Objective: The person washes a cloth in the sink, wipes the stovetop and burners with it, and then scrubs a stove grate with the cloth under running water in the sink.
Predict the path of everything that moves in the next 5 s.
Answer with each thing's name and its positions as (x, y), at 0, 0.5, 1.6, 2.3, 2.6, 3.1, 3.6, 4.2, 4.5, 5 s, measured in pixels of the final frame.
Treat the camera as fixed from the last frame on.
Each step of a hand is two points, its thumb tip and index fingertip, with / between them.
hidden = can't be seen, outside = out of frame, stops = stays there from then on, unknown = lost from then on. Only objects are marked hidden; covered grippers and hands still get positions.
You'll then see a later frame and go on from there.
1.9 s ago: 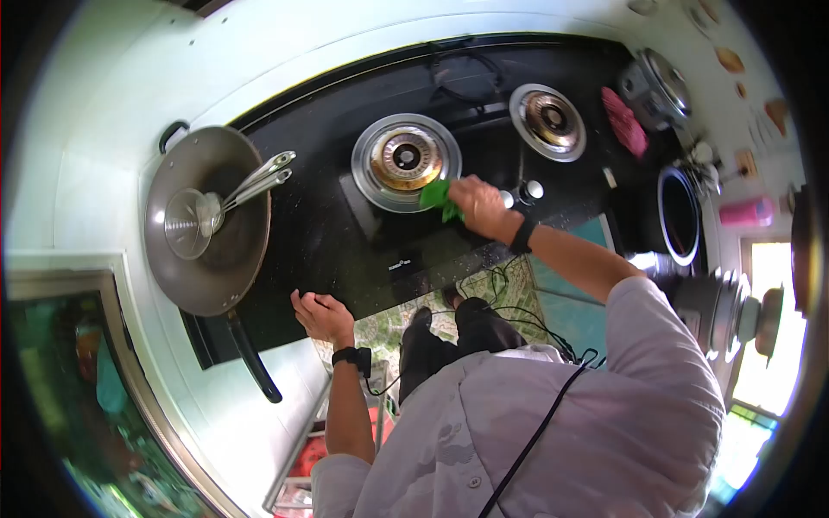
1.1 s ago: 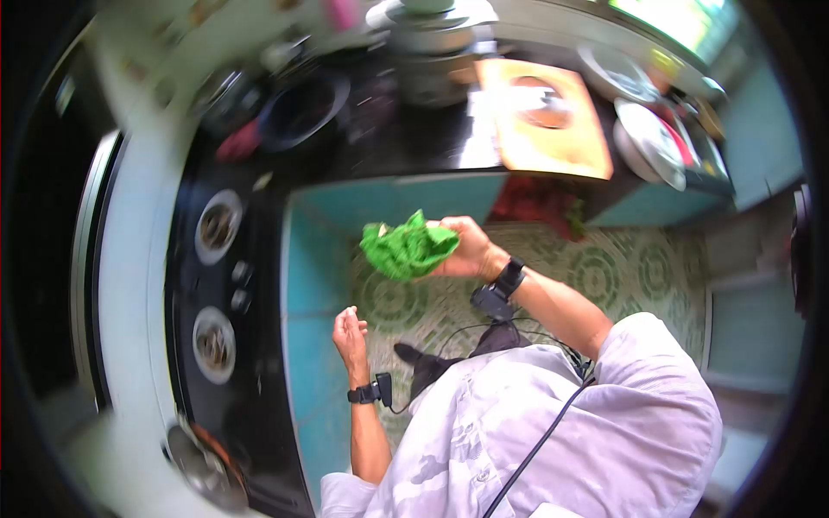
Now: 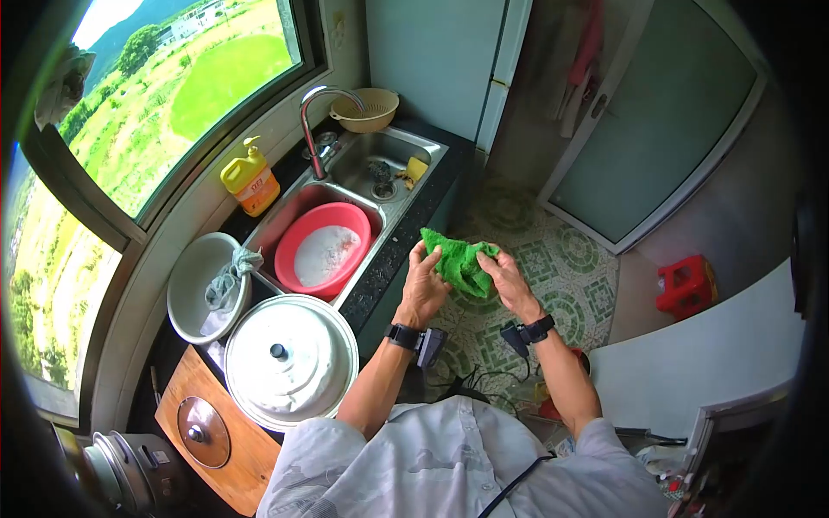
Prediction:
green cloth: (461, 263) (399, 174) (411, 162) (377, 161) (375, 155) (378, 165) (383, 152) (384, 160) stops
left hand: (437, 249)/(433, 240) (386, 172)/(386, 169) (371, 154)/(376, 143) (372, 150)/(366, 148) (375, 157)/(369, 154) (364, 176)/(365, 174) (375, 144)/(374, 148) (372, 156)/(370, 159) (381, 155)/(368, 154) (361, 153)/(361, 155)
right hand: (481, 254)/(472, 250) (381, 137)/(373, 132) (374, 160)/(373, 157) (369, 154)/(368, 159) (378, 156)/(374, 155) (382, 154)/(376, 152) (381, 153)/(380, 150) (377, 154)/(378, 152) (376, 152)/(371, 153) (365, 152)/(363, 161)

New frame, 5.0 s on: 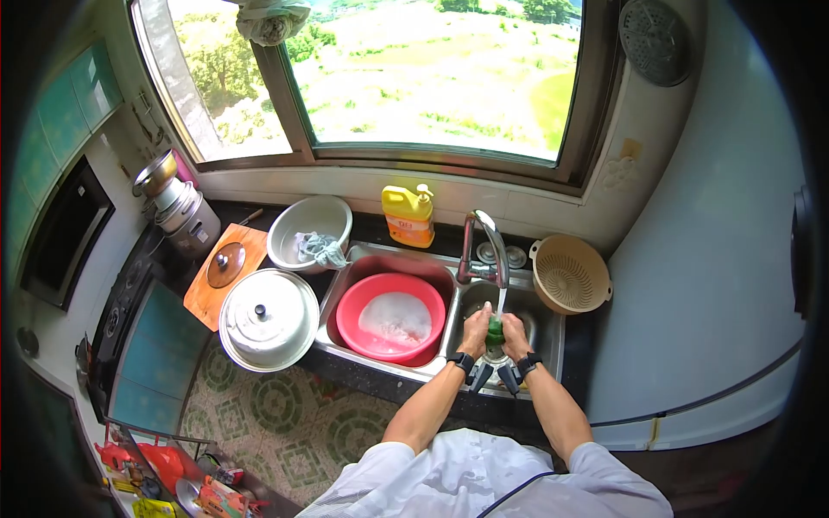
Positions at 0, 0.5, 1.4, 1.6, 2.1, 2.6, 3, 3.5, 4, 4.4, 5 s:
green cloth: (495, 333) (502, 330) (509, 326) (521, 327) (465, 355) (385, 386) (237, 433) (177, 429) (157, 397) (129, 370) (94, 330)
left hand: (491, 310)/(493, 309) (498, 307)/(510, 307) (478, 313)/(506, 329) (475, 318)/(492, 330) (480, 343)/(499, 353) (387, 393)/(389, 384) (217, 435)/(219, 433) (168, 419)/(170, 416) (154, 411)/(157, 411) (123, 378)/(125, 378) (102, 360)/(102, 362)
right hand: (501, 312)/(491, 315) (502, 298)/(505, 291) (501, 326)/(506, 321) (513, 327)/(513, 327) (527, 328)/(522, 335) (387, 399)/(378, 378) (258, 421)/(260, 416) (171, 418)/(172, 417) (148, 378)/(150, 380) (126, 356)/(128, 356) (98, 328)/(98, 329)

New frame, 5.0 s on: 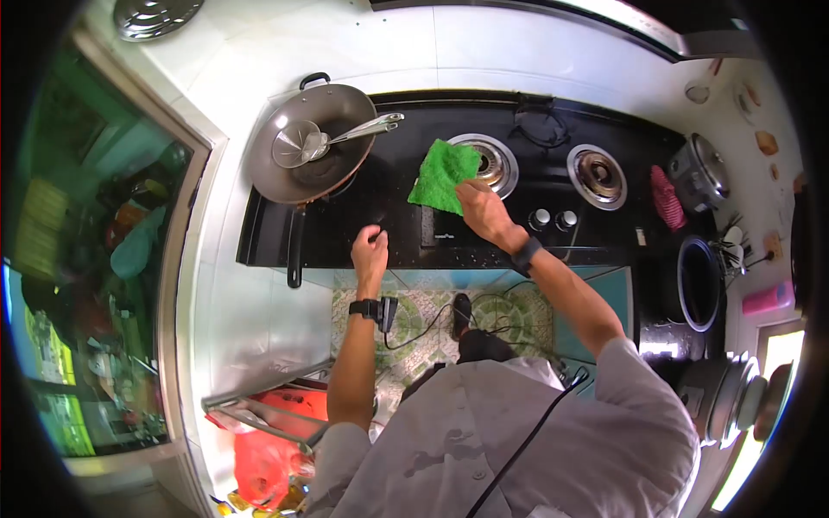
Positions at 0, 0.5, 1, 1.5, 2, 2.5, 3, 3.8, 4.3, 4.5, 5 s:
green cloth: (443, 176) (441, 144) (437, 156) (444, 156) (508, 190) (467, 138) (511, 173) (469, 196) (515, 207) (504, 219) (515, 227)
left hand: (383, 233)/(376, 228) (365, 236)/(361, 232) (360, 232)/(357, 231) (359, 232)/(357, 231) (361, 230)/(359, 230) (361, 229)/(359, 229) (361, 227)/(358, 228) (363, 234)/(359, 233) stops
right hand: (463, 197)/(462, 197) (416, 152)/(434, 137) (411, 173)/(425, 148) (447, 153)/(440, 147) (519, 185)/(518, 179) (463, 136)/(462, 133) (514, 177)/(511, 170) (479, 206)/(473, 194) (519, 214)/(529, 213) (510, 235)/(523, 233) (523, 223)/(531, 222)

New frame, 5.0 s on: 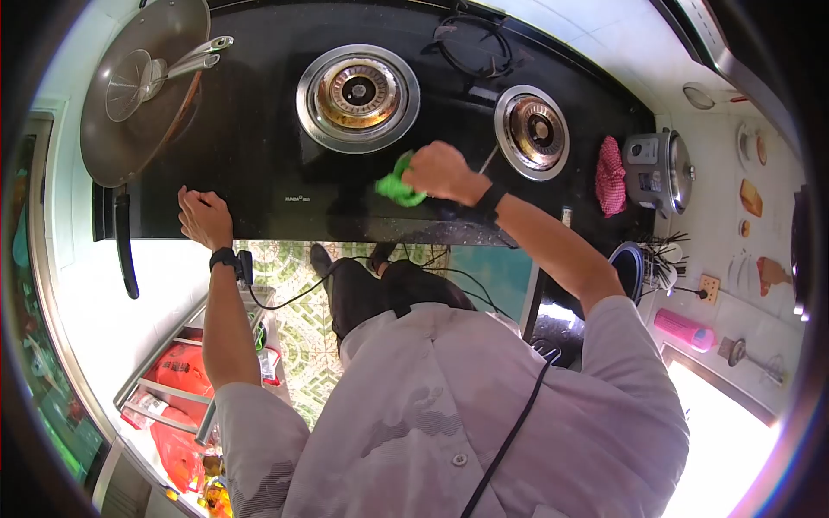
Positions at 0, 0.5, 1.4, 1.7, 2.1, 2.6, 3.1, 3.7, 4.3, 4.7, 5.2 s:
green cloth: (400, 184) (427, 195) (430, 172) (417, 196) (471, 183) (474, 173) (498, 164) (456, 205) (529, 196) (480, 95) (489, 88)
left hand: (204, 194)/(199, 196) (206, 198)/(200, 199) (204, 196)/(199, 196) (207, 196)/(199, 195) (206, 197)/(199, 197) (207, 197)/(200, 197) (208, 196)/(201, 197) (207, 197)/(200, 198) (207, 197)/(197, 196) (239, 196)/(232, 195) (234, 195)/(228, 198)
right hand: (412, 182)/(425, 178) (438, 188)/(442, 185) (442, 161)/(450, 163) (429, 195)/(426, 182) (480, 191)/(491, 182) (479, 176)/(489, 178) (499, 181)/(501, 176) (453, 237)/(449, 227) (521, 216)/(524, 197) (486, 106)/(481, 95) (507, 94)/(504, 91)

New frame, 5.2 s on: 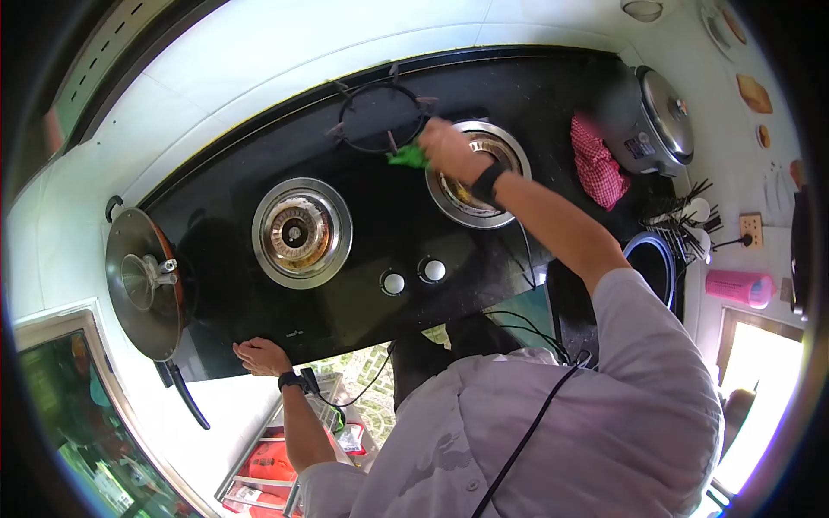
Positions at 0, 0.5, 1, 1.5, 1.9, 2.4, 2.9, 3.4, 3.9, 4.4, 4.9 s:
green cloth: (409, 157) (433, 132) (502, 138) (474, 123) (523, 179) (449, 164) (429, 126) (417, 143) (479, 227) (536, 177) (528, 179)
right hand: (430, 152)/(426, 151) (448, 130)/(449, 123) (510, 139)/(503, 131) (484, 124)/(473, 123) (523, 190)/(525, 188) (452, 161)/(455, 156) (445, 139)/(443, 136) (433, 158)/(431, 150) (520, 222)/(511, 215) (534, 198)/(531, 190) (537, 186)/(536, 181)

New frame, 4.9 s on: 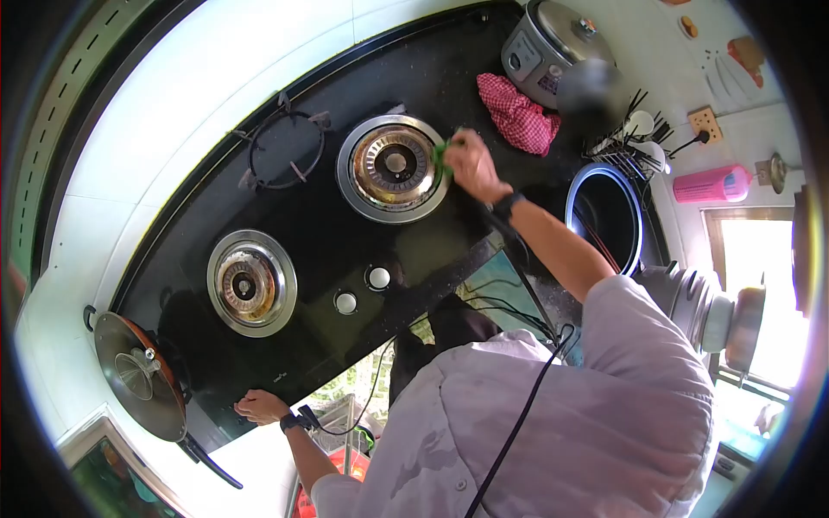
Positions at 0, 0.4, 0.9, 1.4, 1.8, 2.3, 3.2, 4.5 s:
green cloth: (442, 157) (440, 127) (435, 118) (333, 201) (332, 162) (384, 223) (342, 159) (346, 207)
right hand: (453, 160)/(451, 156) (454, 134)/(454, 133) (443, 119)/(447, 121) (343, 202)/(341, 202) (349, 166)/(347, 161) (407, 227)/(400, 224) (350, 146)/(341, 143) (384, 225)/(386, 218)

